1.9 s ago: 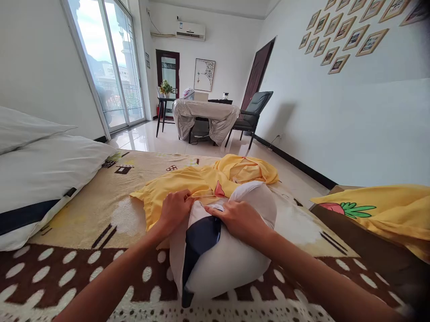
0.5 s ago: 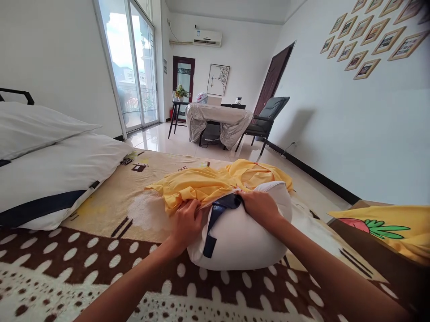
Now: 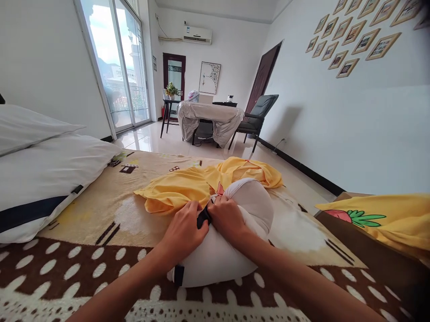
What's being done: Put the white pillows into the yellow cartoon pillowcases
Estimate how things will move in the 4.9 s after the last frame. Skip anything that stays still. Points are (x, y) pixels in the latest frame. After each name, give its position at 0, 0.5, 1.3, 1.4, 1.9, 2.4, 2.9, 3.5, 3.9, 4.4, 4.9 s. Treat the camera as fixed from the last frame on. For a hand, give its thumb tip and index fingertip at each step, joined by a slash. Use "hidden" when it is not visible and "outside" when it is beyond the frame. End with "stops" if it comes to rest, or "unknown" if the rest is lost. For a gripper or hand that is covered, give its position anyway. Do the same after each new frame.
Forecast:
white pillow with navy stripe: (225, 240) (235, 236) (237, 230) (239, 227) (254, 233) (259, 209) (227, 193) (229, 228) (235, 245) (239, 250) (235, 254)
yellow cartoon pillowcase: (178, 188) (179, 192) (190, 188) (190, 186) (191, 187) (195, 179) (199, 138) (150, 166) (165, 175) (174, 177) (166, 185)
left hand: (203, 218)/(203, 213) (200, 224)/(202, 214) (182, 226)/(187, 215) (188, 221)/(191, 208) (199, 208)/(203, 201) (200, 213)/(206, 205) (290, 172)/(301, 170) (227, 175)/(216, 177) (222, 185)/(227, 183) (241, 205)/(238, 205) (267, 214)/(266, 214)
right hand: (216, 206)/(214, 208) (217, 272)/(213, 222) (229, 226)/(236, 198) (231, 224)/(239, 196) (202, 276)/(196, 260) (205, 221)/(204, 209) (275, 188)/(273, 183) (246, 199)/(251, 181) (216, 222)/(214, 200) (247, 232)/(243, 211) (257, 233)/(258, 204)

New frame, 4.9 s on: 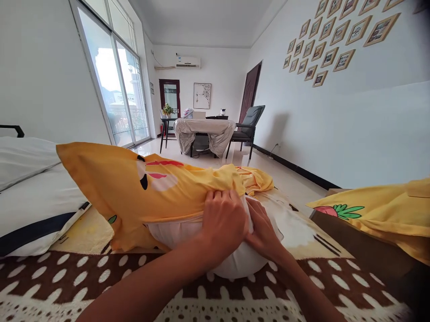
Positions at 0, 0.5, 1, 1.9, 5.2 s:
white pillow with navy stripe: (215, 241) (202, 235) (217, 247) (218, 231) (113, 220)
yellow cartoon pillowcase: (158, 190) (170, 190) (177, 191) (175, 189) (223, 161)
left hand: (236, 207)/(237, 207) (252, 217)/(248, 217) (195, 226)/(198, 221) (207, 215)/(210, 217) (131, 157)/(131, 157)

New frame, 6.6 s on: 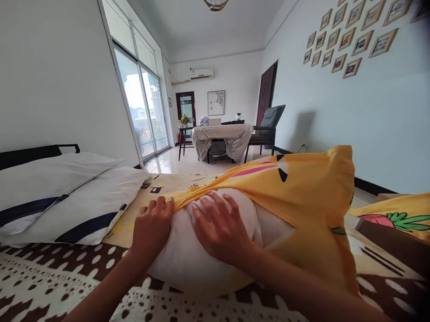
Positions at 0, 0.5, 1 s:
white pillow with navy stripe: (205, 246) (202, 240) (206, 225)
yellow cartoon pillowcase: (286, 197) (269, 195) (259, 195)
left hand: (165, 210)/(171, 202) (192, 188)/(196, 190) (177, 196)/(179, 196)
right hand: (201, 219)/(197, 206) (199, 234)/(202, 199) (201, 203)/(199, 197)

